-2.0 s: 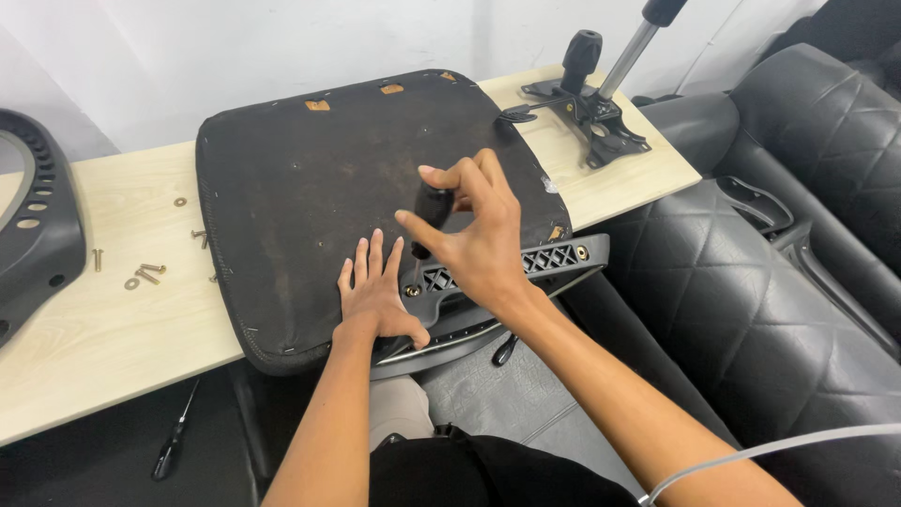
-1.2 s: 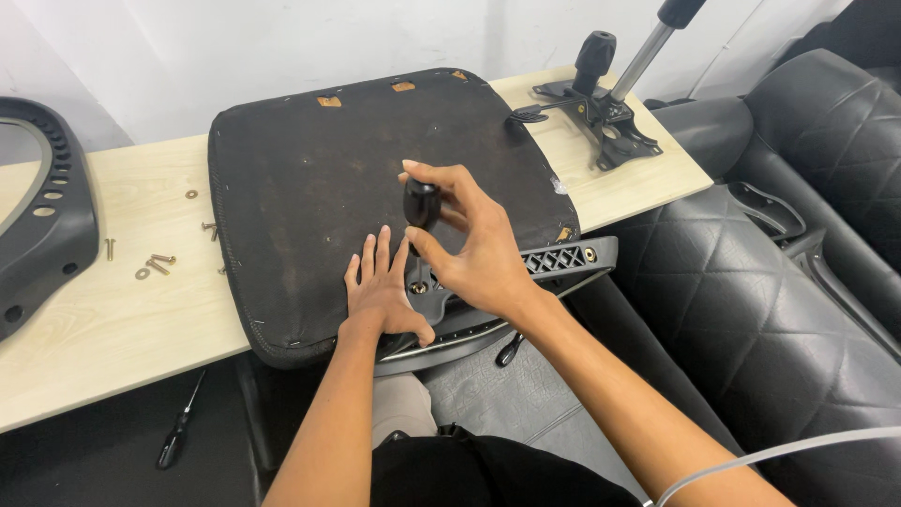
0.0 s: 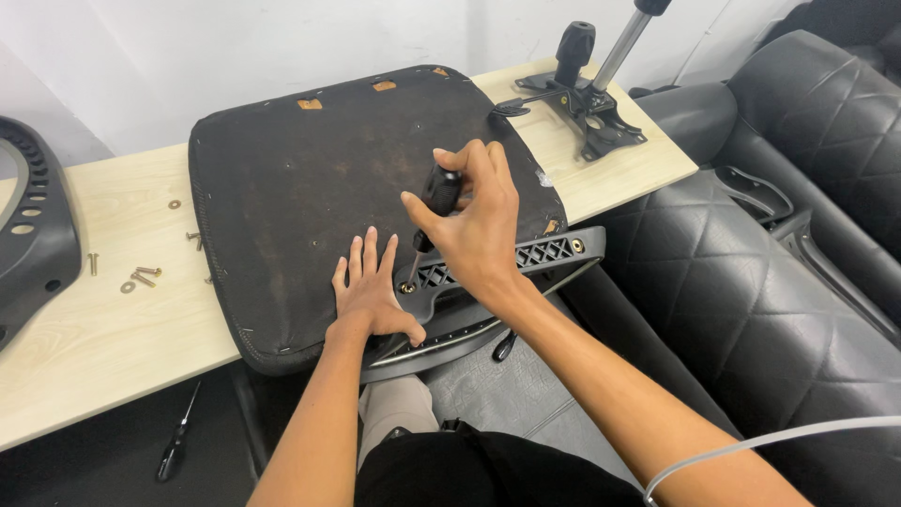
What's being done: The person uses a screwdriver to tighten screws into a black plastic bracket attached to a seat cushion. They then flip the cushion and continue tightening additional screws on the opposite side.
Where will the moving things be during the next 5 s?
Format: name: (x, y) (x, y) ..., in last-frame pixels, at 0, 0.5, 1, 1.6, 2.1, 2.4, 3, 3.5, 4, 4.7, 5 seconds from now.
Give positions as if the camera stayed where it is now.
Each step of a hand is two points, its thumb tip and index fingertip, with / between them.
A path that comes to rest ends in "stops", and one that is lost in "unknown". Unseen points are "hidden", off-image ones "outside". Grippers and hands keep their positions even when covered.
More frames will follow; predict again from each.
large black-handled screwdriver: (436, 204) (423, 206) (430, 207) (419, 206) (425, 208) (420, 205) (443, 208) (419, 211) (429, 208) (418, 210) (415, 207)
right hand: (411, 203)/(444, 169) (392, 197)/(425, 164) (407, 212)/(434, 166) (389, 209)/(408, 156) (392, 210)/(416, 164) (391, 210)/(408, 159) (414, 194)/(450, 158) (392, 214)/(407, 169) (402, 209)/(422, 154) (396, 215)/(410, 164) (391, 225)/(398, 161)

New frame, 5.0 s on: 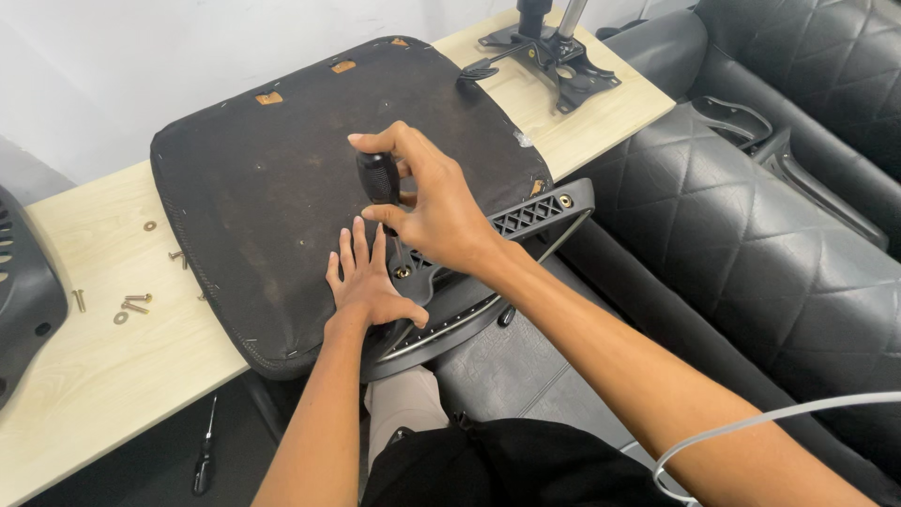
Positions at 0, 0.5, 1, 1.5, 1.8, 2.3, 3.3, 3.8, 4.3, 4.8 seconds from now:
large black-handled screwdriver: (383, 194) (378, 190) (398, 186) (366, 207) (389, 194) (400, 190) (386, 203) (379, 209) (399, 207) (402, 212)
right hand: (362, 217)/(357, 149) (363, 211)/(347, 145) (373, 211)/(380, 132) (347, 215)/(344, 159) (363, 210)/(368, 147) (363, 175)/(393, 153) (366, 109)/(362, 189) (309, 146)/(335, 195) (365, 104)/(392, 155) (405, 81)/(392, 149)

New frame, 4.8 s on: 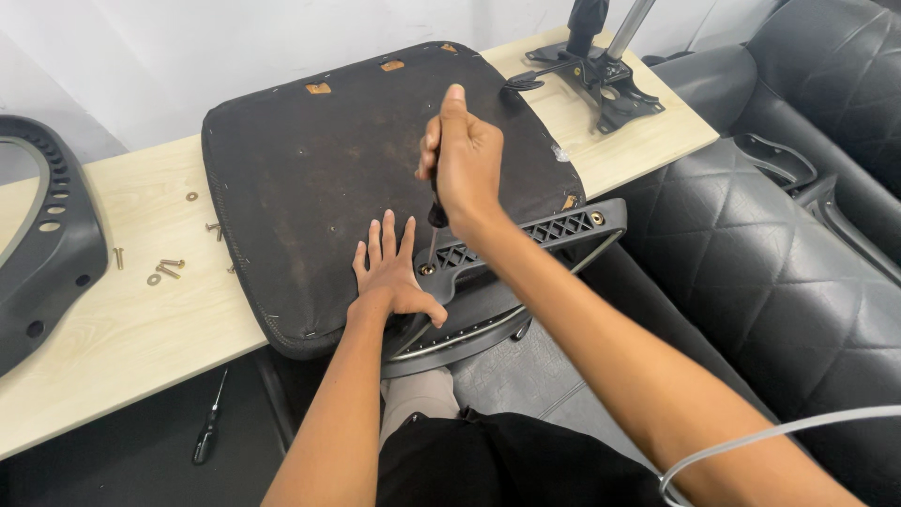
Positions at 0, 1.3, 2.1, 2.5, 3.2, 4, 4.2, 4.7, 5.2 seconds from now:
large black-handled screwdriver: (438, 208) (438, 212) (428, 198) (418, 203) (419, 216) (396, 194) (400, 203) (404, 209) (410, 229)
left hand: (430, 326)/(407, 217) (426, 328)/(407, 218) (428, 325)/(404, 217) (428, 324)/(405, 215) (427, 325)/(404, 215) (425, 188)/(421, 204) (424, 198)/(427, 217) (435, 209)/(434, 228) (445, 227)/(433, 263)
right hand: (457, 82)/(436, 147) (432, 131)/(414, 134) (381, 165)/(402, 189) (376, 134)/(409, 168) (414, 115)/(411, 152) (343, 161)/(378, 185) (346, 147)/(393, 166) (369, 132)/(399, 164) (383, 131)/(406, 172)

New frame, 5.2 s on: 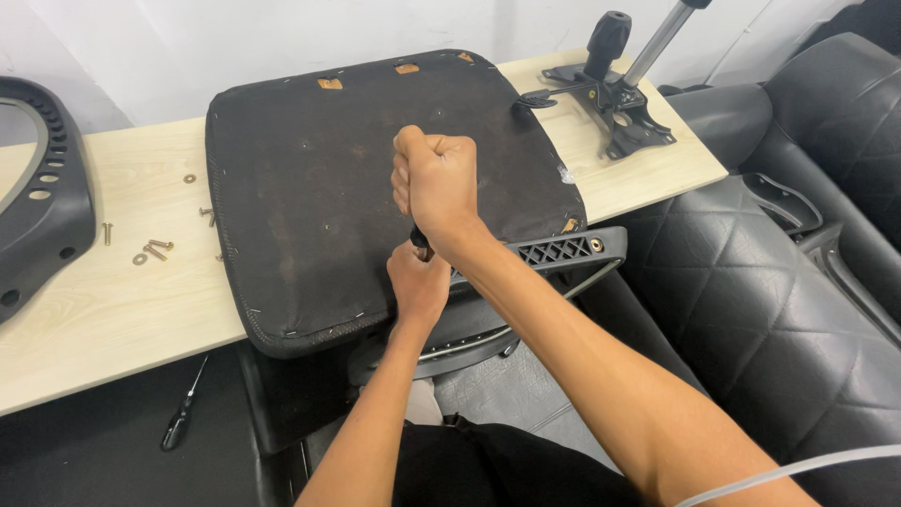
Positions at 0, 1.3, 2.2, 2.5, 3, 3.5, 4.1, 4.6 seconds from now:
large black-handled screwdriver: (420, 235) (407, 211) (406, 233) (412, 200) (412, 204) (415, 221) (416, 207) (417, 195)
left hand: (451, 236)/(435, 271) (446, 233)/(427, 261) (451, 241)/(440, 260) (444, 238)/(424, 264) (446, 240)/(426, 267) (448, 242)/(434, 278) (444, 240)/(436, 268) (429, 230)/(432, 259)
right hand: (403, 135)/(423, 178) (360, 125)/(401, 164) (390, 116)/(404, 177) (351, 136)/(384, 179) (365, 128)/(413, 153) (392, 123)/(416, 168) (442, 127)/(436, 175) (367, 129)/(345, 128)

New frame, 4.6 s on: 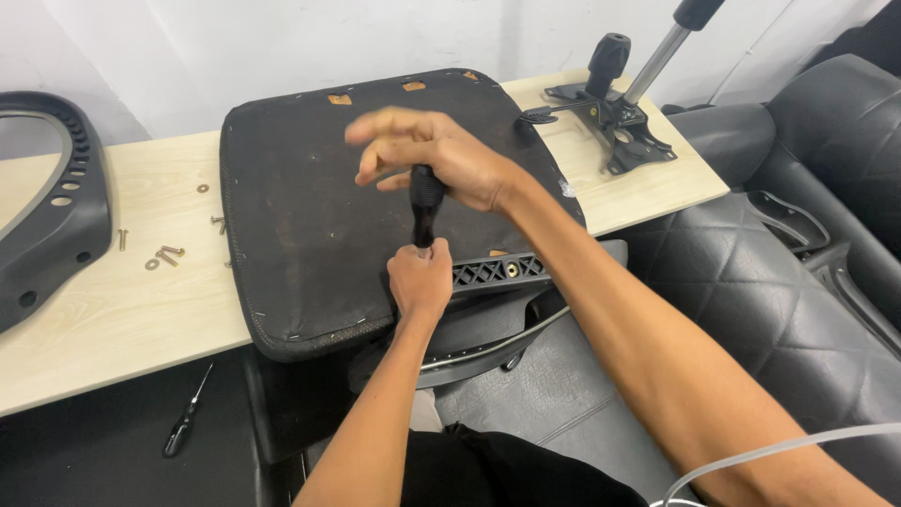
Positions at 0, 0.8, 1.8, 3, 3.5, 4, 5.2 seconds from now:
large black-handled screwdriver: (425, 208) (423, 217) (423, 247) (402, 248) (395, 191) (412, 192) (412, 201)
left hand: (436, 244)/(438, 272) (440, 245)/(433, 281) (451, 246)/(443, 275) (438, 248)/(432, 263) (436, 251)/(431, 252) (445, 261)/(437, 261) (444, 264)/(416, 275)
right hand: (377, 145)/(356, 143) (420, 163)/(418, 162) (425, 175)/(416, 180) (340, 208)/(377, 226) (361, 192)/(381, 225) (380, 178)/(386, 218) (369, 147)/(377, 171)

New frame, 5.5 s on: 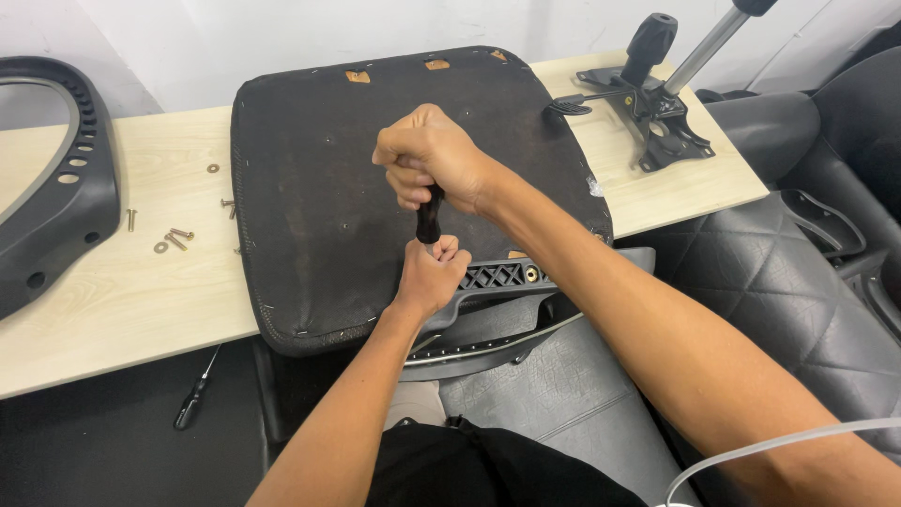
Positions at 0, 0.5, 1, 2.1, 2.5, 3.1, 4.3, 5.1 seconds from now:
large black-handled screwdriver: (428, 210) (426, 221) (453, 221) (605, 261) (577, 373) (474, 397) (349, 397) (341, 403)
left hand: (463, 256)/(436, 270) (459, 256)/(435, 272) (465, 258)/(445, 276) (438, 297)/(435, 291) (432, 293)/(430, 286) (230, 302)/(219, 290) (243, 283)/(218, 269) (249, 277)/(244, 261)
right hand: (380, 152)/(420, 171) (388, 138)/(418, 172) (452, 121)/(460, 162) (656, 167)/(658, 210) (522, 282)/(531, 281) (407, 322)/(403, 317) (259, 319)/(269, 301) (275, 331)/(275, 322)

